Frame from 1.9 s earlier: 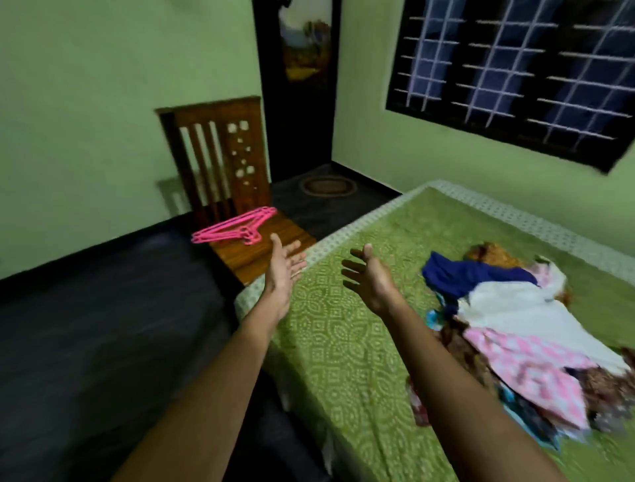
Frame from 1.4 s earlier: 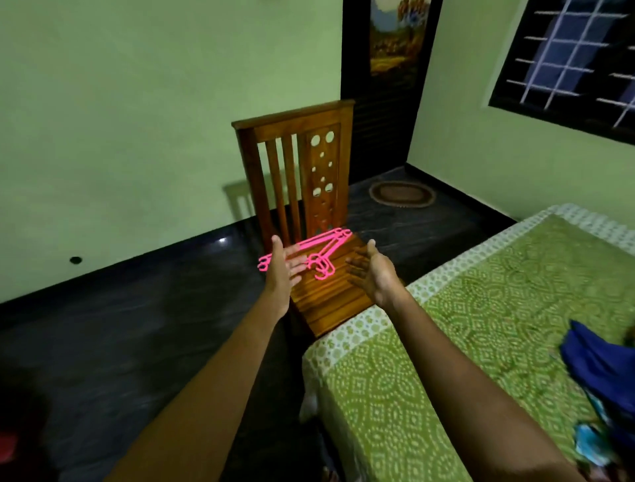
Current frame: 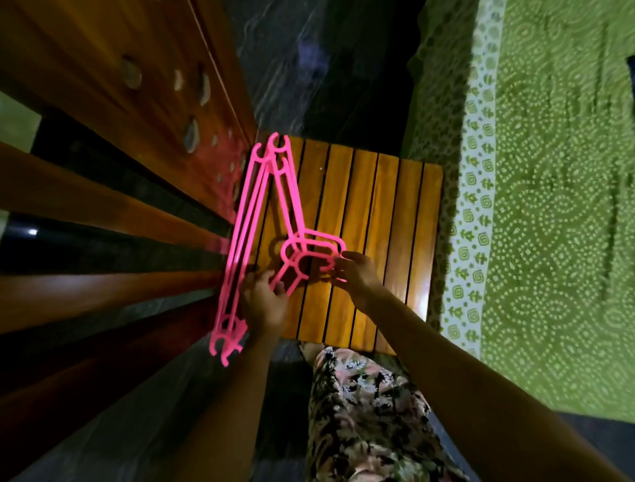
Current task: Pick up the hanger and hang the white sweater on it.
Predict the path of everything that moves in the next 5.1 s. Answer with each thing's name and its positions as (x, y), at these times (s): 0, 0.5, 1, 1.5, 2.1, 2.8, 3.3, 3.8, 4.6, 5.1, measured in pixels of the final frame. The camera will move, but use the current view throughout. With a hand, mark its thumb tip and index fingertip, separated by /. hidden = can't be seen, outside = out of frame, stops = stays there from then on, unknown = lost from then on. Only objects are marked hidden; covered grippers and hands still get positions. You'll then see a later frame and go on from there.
pink plastic hanger: (288, 250) (278, 226) outside hidden hidden outside outside outside hidden hidden
left hand: (277, 283)/(273, 273) (263, 254)/(263, 238) outside/(591, 205) unknown
right hand: (333, 259)/(330, 256) (350, 223)/(332, 227) outside unknown

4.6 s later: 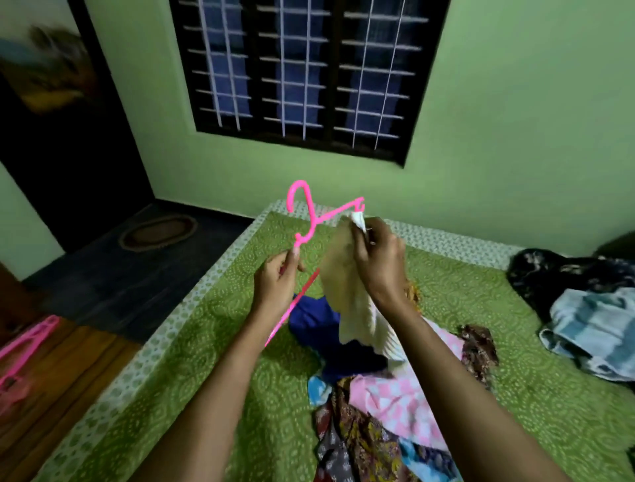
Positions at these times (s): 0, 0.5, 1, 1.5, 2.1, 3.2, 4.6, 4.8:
pink plastic hanger: (309, 237) (263, 142) (187, 101) (234, 159) (286, 163) (298, 249) (321, 246) (328, 233)
white ribbed sweater: (355, 298) (244, 319) (227, 292) (316, 279) (308, 328) (437, 330) (380, 319) (382, 326)
left hand: (295, 249)/(303, 267) (224, 186)/(240, 218) (142, 117)/(132, 176) (237, 177)/(246, 200) (275, 201)/(266, 222) (271, 252)/(277, 234) (297, 249)/(303, 235) (299, 239)/(290, 230)
right hand: (358, 228)/(358, 231) (250, 145)/(241, 165) (258, 292)/(248, 288) (297, 123)/(305, 142) (370, 266)/(355, 278) (461, 214)/(429, 180) (331, 235)/(346, 226) (337, 225)/(339, 221)

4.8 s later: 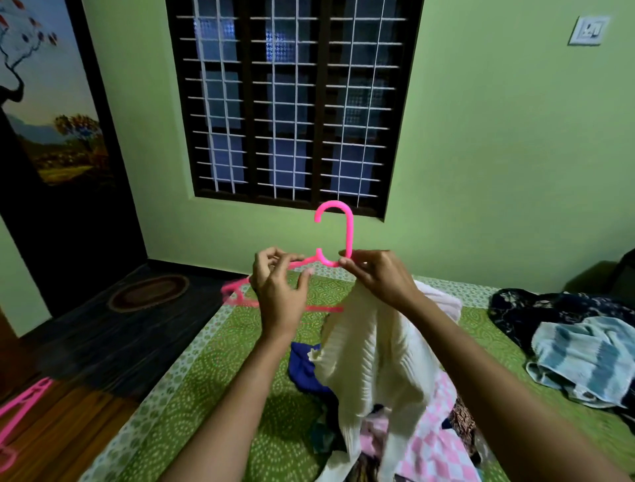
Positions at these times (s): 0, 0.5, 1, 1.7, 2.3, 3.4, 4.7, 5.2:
pink plastic hanger: (332, 264) (342, 254) (351, 251) (363, 280) (339, 264) (302, 249) (323, 264) (359, 266)
white ribbed sweater: (379, 353) (391, 378) (390, 368) (380, 367) (343, 356) (315, 334) (334, 359) (354, 379)
left hand: (310, 271)/(303, 263) (359, 306)/(351, 309) (319, 357)/(322, 341) (298, 286)/(311, 267) (321, 259)/(321, 252) (285, 245)/(282, 237) (283, 257)/(281, 254) (264, 278)/(266, 279)
right hand: (339, 257)/(339, 256) (346, 250)/(351, 256) (355, 244)/(376, 270) (375, 263)/(386, 276) (355, 254)/(387, 277) (410, 288)/(415, 287) (352, 259)/(353, 257) (385, 268)/(385, 274)

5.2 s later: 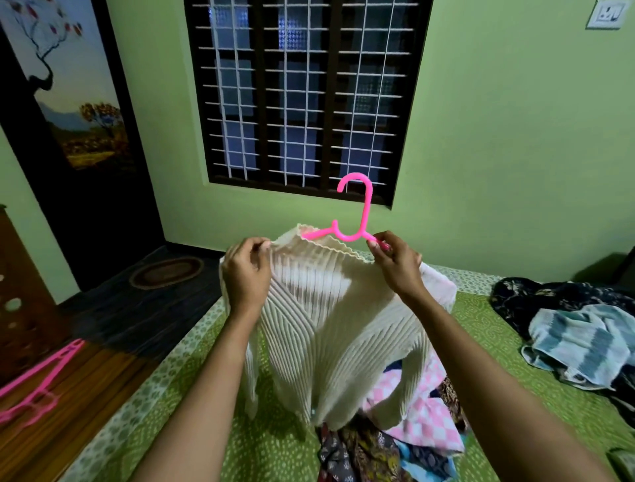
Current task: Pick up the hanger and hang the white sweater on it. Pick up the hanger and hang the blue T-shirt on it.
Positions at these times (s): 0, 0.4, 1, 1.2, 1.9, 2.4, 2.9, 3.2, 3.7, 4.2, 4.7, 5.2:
pink plastic hanger: (348, 238) (332, 274) (454, 462) outside outside outside outside outside outside stops
white ribbed sweater: (332, 323) (332, 376) outside outside hidden outside outside outside outside stops
left hand: (263, 242)/(265, 244) (296, 290)/(290, 289) outside unknown
right hand: (370, 239)/(370, 245) (367, 286)/(368, 285) outside unknown

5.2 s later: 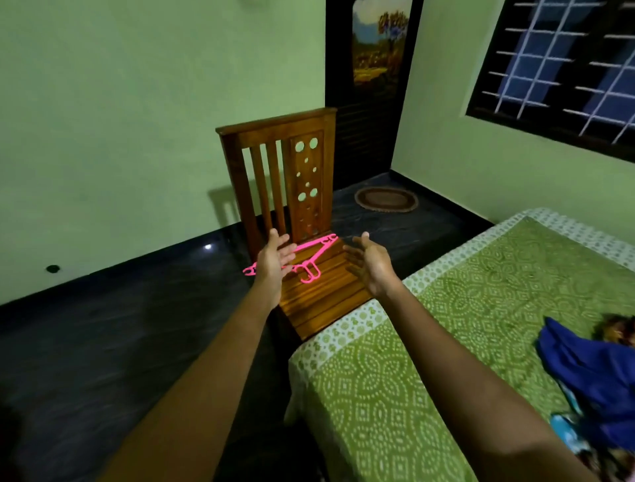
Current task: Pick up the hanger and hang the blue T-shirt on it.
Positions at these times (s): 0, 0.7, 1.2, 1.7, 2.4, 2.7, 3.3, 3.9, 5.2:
pink plastic hanger: (302, 262) (302, 262) (299, 264) (300, 249) (387, 236) (476, 307) outside outside (595, 355)
blue T-shirt: (593, 378) (593, 378) (593, 378) (593, 378) (593, 378) (593, 378) (593, 378) (593, 378) outside
left hand: (275, 230)/(291, 237) (286, 230)/(289, 233) (286, 267)/(288, 268) (289, 251)/(292, 255) (367, 213)/(375, 226) (453, 284)/(456, 290) outside outside (598, 348)/(588, 346)
right hand: (363, 234)/(346, 242) (323, 240)/(316, 241) (308, 275)/(310, 280) (309, 253)/(310, 256) (397, 242)/(404, 242) (497, 325)/(507, 320) outside outside outside/(632, 403)

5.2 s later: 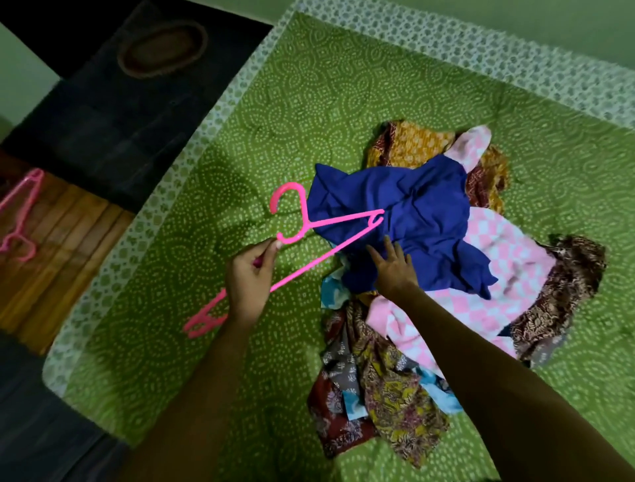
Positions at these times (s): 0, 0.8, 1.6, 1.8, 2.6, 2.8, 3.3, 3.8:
pink plastic hanger: (292, 238) (288, 218) (73, 358) hidden hidden hidden hidden (143, 121)
blue T-shirt: (407, 221) (365, 219) (361, 277) (367, 252) (336, 301) (336, 304) (346, 303) (352, 305)
left hand: (274, 242)/(276, 237) (262, 227)/(267, 226) (157, 361)/outside (12, 328)/(62, 430) (332, 374)/(318, 318) (292, 384)/(282, 345) (316, 407)/(277, 365) (248, 283)/(239, 240)
right hand: (380, 276)/(370, 243) (402, 217)/(406, 209) unknown

